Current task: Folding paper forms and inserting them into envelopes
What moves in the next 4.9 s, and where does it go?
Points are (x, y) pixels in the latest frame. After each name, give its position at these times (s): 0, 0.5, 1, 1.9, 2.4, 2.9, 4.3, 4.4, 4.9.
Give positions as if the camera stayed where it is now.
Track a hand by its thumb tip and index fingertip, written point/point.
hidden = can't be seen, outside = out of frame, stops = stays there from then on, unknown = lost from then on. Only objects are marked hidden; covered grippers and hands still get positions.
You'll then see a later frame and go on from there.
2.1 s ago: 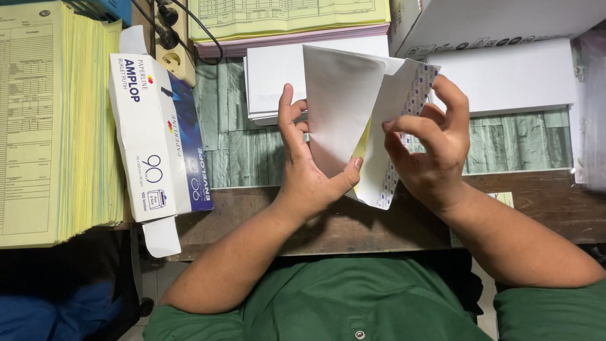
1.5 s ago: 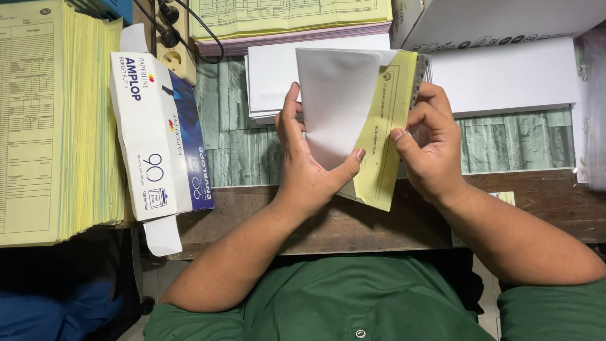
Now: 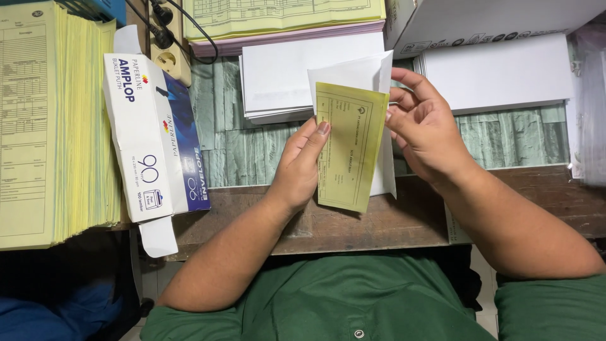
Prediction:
white envelope: (365, 81) (500, 67) (535, 66) (499, 79) stops
yellow paper form with black bar: (349, 147) (347, 147) (345, 146) (350, 146) (350, 145) (340, 129) (357, 114) (361, 110) (391, 118)
left hand: (327, 126)/(342, 113) (322, 128)/(342, 117) (322, 127)/(342, 120) (326, 127)/(346, 124) (328, 126)/(345, 132) (315, 117)/(331, 117) (309, 142)/(317, 142) (310, 139)/(318, 143) (298, 144)/(306, 85)
right hand: (383, 114)/(388, 74) (594, 26)/(566, 22) outside outside/(574, 16) (452, 81)/(448, 69) (371, 137)/(377, 108) (412, 88)/(416, 79) (424, 82)/(432, 74) (484, 93)/(509, 71)

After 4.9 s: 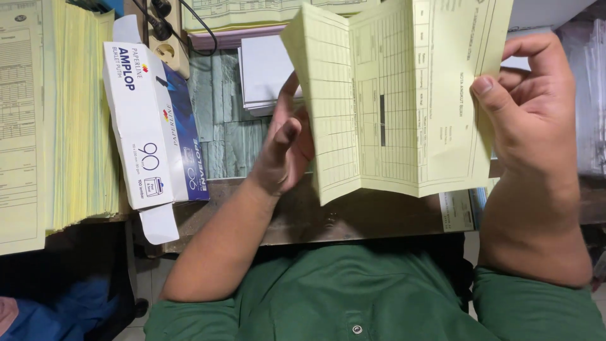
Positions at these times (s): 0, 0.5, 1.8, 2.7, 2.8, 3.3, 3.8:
yellow paper form with black bar: (388, 104) (350, 174) stops
left hand: (300, 127)/(305, 74) (294, 180)/(257, 125) (347, 203)/(301, 151) (351, 199)/(333, 136) (352, 202)/(344, 139) (346, 202)/(321, 135) (314, 206)/(272, 139)
right hand: (477, 79)/(500, 59) (430, 171)/(436, 136) (354, 196)/(382, 147) (360, 181)/(360, 135) (353, 180)/(349, 134) (350, 184)/(363, 130) (382, 172)/(395, 132)

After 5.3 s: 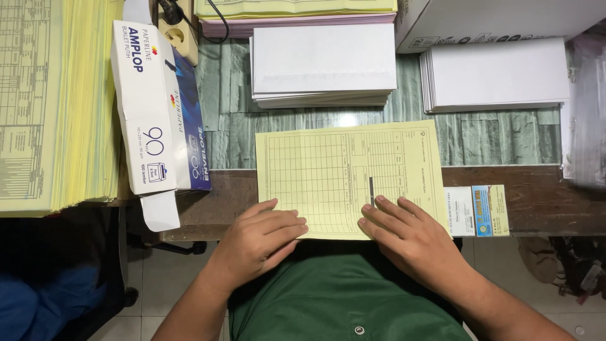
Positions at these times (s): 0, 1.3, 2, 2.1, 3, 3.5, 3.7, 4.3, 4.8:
yellow paper form with black bar: (350, 181) outside outside outside outside stops
white envelope: (324, 60) (324, 60) (324, 60) (324, 60) (329, 68) (370, 138) (396, 121) (363, 146) (364, 129)
left hand: (298, 239)/(306, 229) (390, 211)/(392, 210) (386, 209)/(388, 208) (387, 209)/(388, 208) (385, 194)/(387, 192) (346, 120)/(375, 127) (307, 100)/(351, 99) (371, 181)/(311, 87) (367, 166)/(301, 81)
right hand: (373, 238)/(362, 222) outside (317, 4)/outside (314, 15)/outside (352, 103)/(336, 76) (399, 119)/(400, 119) (435, 104)/(420, 115) (401, 174)/(386, 155) (404, 128)/(392, 124)

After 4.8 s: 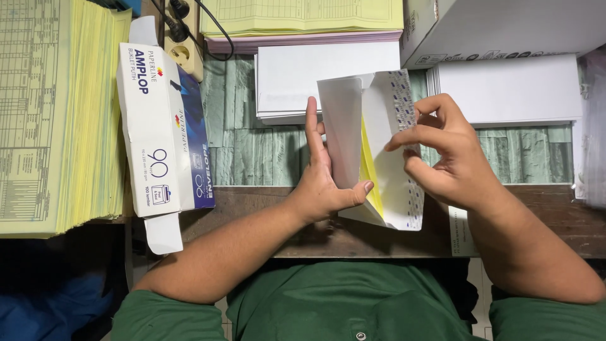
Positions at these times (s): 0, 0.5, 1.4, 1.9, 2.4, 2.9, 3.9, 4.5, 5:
white envelope: (369, 147) (365, 148) (350, 132) (392, 143) (401, 146) (537, 102) (541, 81) (530, 72) (533, 67)
yellow paper form with emblem: (369, 166) (376, 176) (432, 128) (344, 136) (355, 143) (353, 142) (359, 145) stops
left hand: (373, 188)/(306, 100) (380, 183)/(314, 98) (366, 163)/(331, 127) (305, 138)/(340, 120) (351, 153)/(374, 144) (344, 153)/(348, 149) (354, 150)/(374, 145) (355, 151)/(372, 161) (356, 152)/(373, 163)
right hand: (411, 150)/(399, 146) (389, 161)/(386, 156) (476, 119)/(442, 104) (394, 136)/(410, 72) (395, 128)/(410, 81) outside/(605, 13) (596, 76)/outside (547, 82)/(589, 71) (565, 62)/(588, 77)

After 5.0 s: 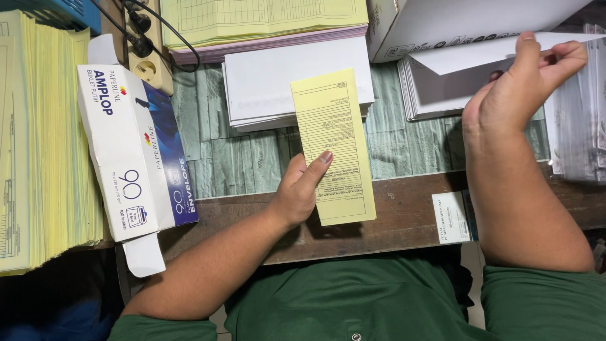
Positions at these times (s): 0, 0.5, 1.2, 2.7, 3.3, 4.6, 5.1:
white envelope: (497, 51) (478, 91) stops
yellow paper form with emblem: (333, 147) (322, 132) (332, 134) (340, 196) stops
left hand: (329, 154)/(349, 163) (329, 156)/(344, 150) (336, 168)/(340, 139) (296, 225)/(238, 160) (351, 226)/(333, 174) (325, 219)/(295, 157) (344, 240)/(333, 187)
right hand: (527, 43)/(550, 57) (404, 100)/(401, 89) (355, 140)/(356, 129) (418, 197)/(430, 163) (344, 212)/(353, 165) (363, 196)/(380, 144) (341, 224)/(346, 176)

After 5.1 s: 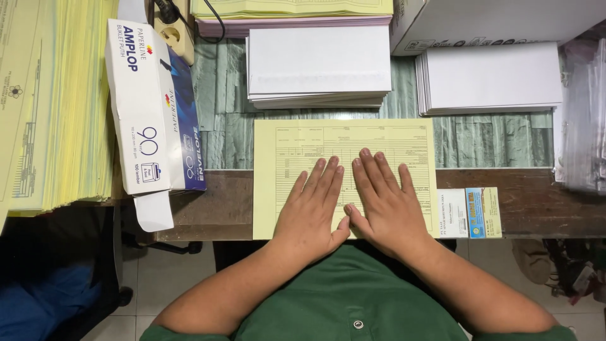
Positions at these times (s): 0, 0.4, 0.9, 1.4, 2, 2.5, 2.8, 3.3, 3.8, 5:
yellow paper form with emblem: (345, 178) (344, 179) (345, 178) (345, 180) (335, 179) (366, 36) (336, 14) outside outside outside
left hand: (346, 223)/(342, 169) (336, 227)/(293, 161) (345, 207)/(322, 141) (338, 259)/(324, 176) (294, 210)/(291, 198) (358, 207)/(349, 212) (346, 166)/(339, 160) (342, 160)/(343, 159) (339, 163)/(337, 163) (340, 164)/(342, 161)
right hand: (345, 208)/(355, 161) (378, 206)/(407, 159) (351, 186)/(368, 137) (351, 247)/(354, 190) (403, 218)/(378, 205) (430, 48)/(429, 17) unknown

